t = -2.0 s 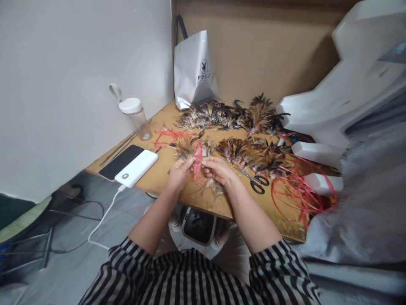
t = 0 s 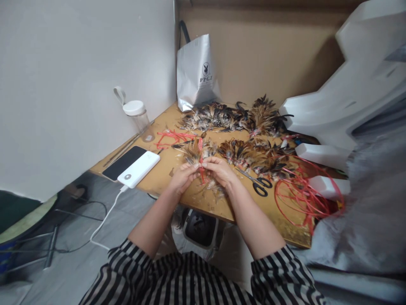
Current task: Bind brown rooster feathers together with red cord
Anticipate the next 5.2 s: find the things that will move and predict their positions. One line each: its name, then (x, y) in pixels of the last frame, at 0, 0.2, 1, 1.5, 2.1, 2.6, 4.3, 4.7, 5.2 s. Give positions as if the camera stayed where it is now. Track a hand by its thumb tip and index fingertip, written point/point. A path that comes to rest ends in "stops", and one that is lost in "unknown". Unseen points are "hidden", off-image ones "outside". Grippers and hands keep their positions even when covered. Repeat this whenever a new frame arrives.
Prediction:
small bunch of brown feathers: (192, 153) (191, 153) (187, 153) (187, 152) (188, 151) (191, 153) (156, 136) (154, 140) (192, 154)
red plastic binding cord: (202, 163) (201, 162) (198, 161) (199, 160) (199, 160) (203, 157) (211, 155) (209, 155) (205, 158)
left hand: (199, 166)/(202, 165) (198, 164)/(201, 164) (196, 163)/(198, 162) (197, 162)/(198, 162) (196, 162)/(197, 163) (198, 164)/(199, 166) (171, 148)/(170, 151) (166, 146)/(166, 146) (197, 167)/(200, 165)
right hand: (203, 164)/(203, 164) (203, 164)/(203, 164) (201, 164)/(200, 165) (199, 165)/(201, 167) (201, 164)/(201, 165) (201, 162)/(202, 163) (216, 155)/(216, 156) (213, 157)/(213, 157) (208, 159)/(208, 160)

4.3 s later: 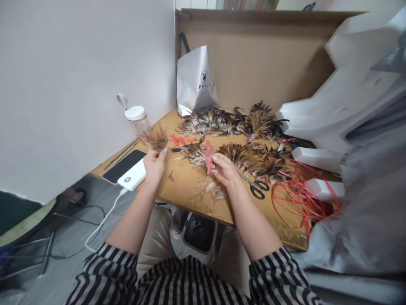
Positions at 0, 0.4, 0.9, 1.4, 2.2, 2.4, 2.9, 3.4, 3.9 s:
small bunch of brown feathers: (156, 140) (155, 143) (190, 158) (189, 158) (165, 153) (163, 149) (174, 158) (163, 153) (200, 159)
red plastic binding cord: (209, 158) (207, 158) (203, 161) (198, 164) (192, 151) (226, 152) (221, 156) (215, 162) (211, 165)
red plastic strip: hidden hidden hidden hidden hidden (171, 157) (183, 158) (177, 168) (177, 168)
left hand: (171, 151)/(169, 155) (165, 149)/(165, 149) (195, 169)/(198, 168) (196, 168)/(198, 166) (174, 159)/(174, 159) (172, 155)/(171, 155) (179, 170)/(177, 170) (172, 165)/(172, 166) (200, 172)/(202, 172)
right hand: (213, 158)/(213, 159) (211, 160)/(211, 160) (205, 162)/(206, 163) (202, 165)/(201, 164) (229, 152)/(229, 153) (241, 150)/(239, 152) (239, 149)/(239, 154) (226, 153)/(227, 156) (215, 157)/(216, 160)

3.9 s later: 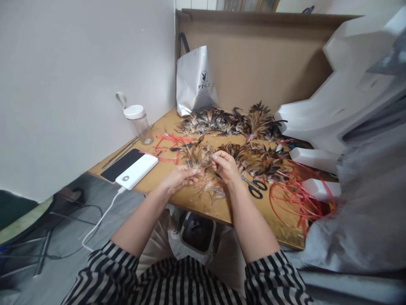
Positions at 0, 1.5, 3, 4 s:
small bunch of brown feathers: (198, 158) (215, 185) (185, 149) (192, 158)
red plastic binding cord: (209, 164) (205, 174) (195, 165) (196, 168)
left hand: (198, 171)/(200, 171) (210, 193)/(205, 197) (191, 160)/(190, 164) (193, 171)/(194, 171)
right hand: (213, 156)/(214, 160) (207, 167)/(205, 167) (200, 165)/(200, 168) (202, 165)/(201, 166)

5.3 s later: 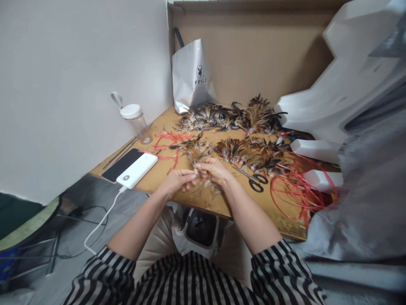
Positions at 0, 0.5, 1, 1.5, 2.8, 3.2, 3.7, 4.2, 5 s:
small bunch of brown feathers: (199, 158) (195, 161) (191, 170) (189, 168) (189, 174) stops
red plastic binding cord: (196, 171) (193, 171) (194, 175) (191, 174) stops
left hand: (196, 176)/(198, 176) (190, 172)/(190, 175) (194, 177)/(194, 178) (197, 178)/(195, 177) (192, 177)/(189, 176) (191, 180)/(190, 177) (187, 177)/(191, 170) (187, 176)/(191, 172) (188, 178)/(190, 179)
right hand: (196, 165)/(200, 169) (193, 169)/(198, 171) (193, 173)/(196, 172) (191, 171)/(192, 168) (193, 178)/(191, 180) (192, 176)/(189, 177) (191, 175)/(189, 178) (191, 176)/(189, 178) (194, 175)/(191, 177)

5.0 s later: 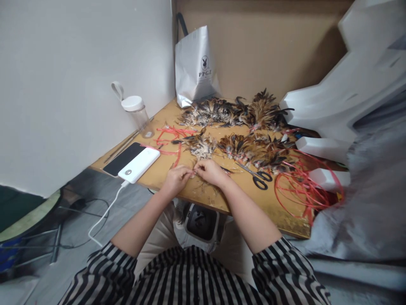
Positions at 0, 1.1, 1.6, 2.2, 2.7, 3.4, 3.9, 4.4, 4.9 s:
small bunch of brown feathers: (193, 172) (194, 173) (194, 171) (202, 142) (217, 139) (221, 133) (219, 136) (218, 137) (217, 138)
left hand: (192, 174)/(194, 175) (189, 178)/(191, 180) (192, 174)/(193, 175) (195, 153)/(193, 151) (214, 146)/(213, 144) (219, 145)/(217, 143) (218, 148)/(216, 145) (218, 149)/(216, 146) (217, 148)/(217, 150)
right hand: (197, 170)/(195, 172) (199, 168)/(199, 170) (200, 167)/(198, 169) (211, 148)/(209, 151) (219, 145)/(218, 149) (223, 142)/(223, 144) (221, 144)/(219, 146) stops

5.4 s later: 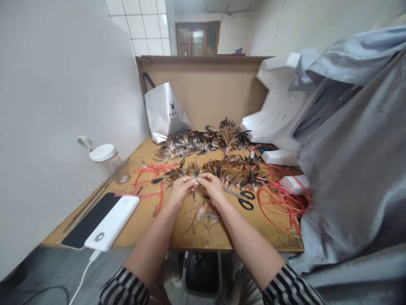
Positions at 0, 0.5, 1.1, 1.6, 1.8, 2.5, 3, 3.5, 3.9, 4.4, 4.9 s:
right hand: (198, 178)/(199, 178) (200, 178)/(198, 178) (201, 177)/(201, 178) (199, 177)/(199, 180) (204, 174)/(207, 165) (198, 178)/(198, 180) (198, 179)/(200, 180) (198, 178)/(200, 180) (200, 177)/(201, 180) (202, 175)/(205, 172) (198, 178)/(201, 181)

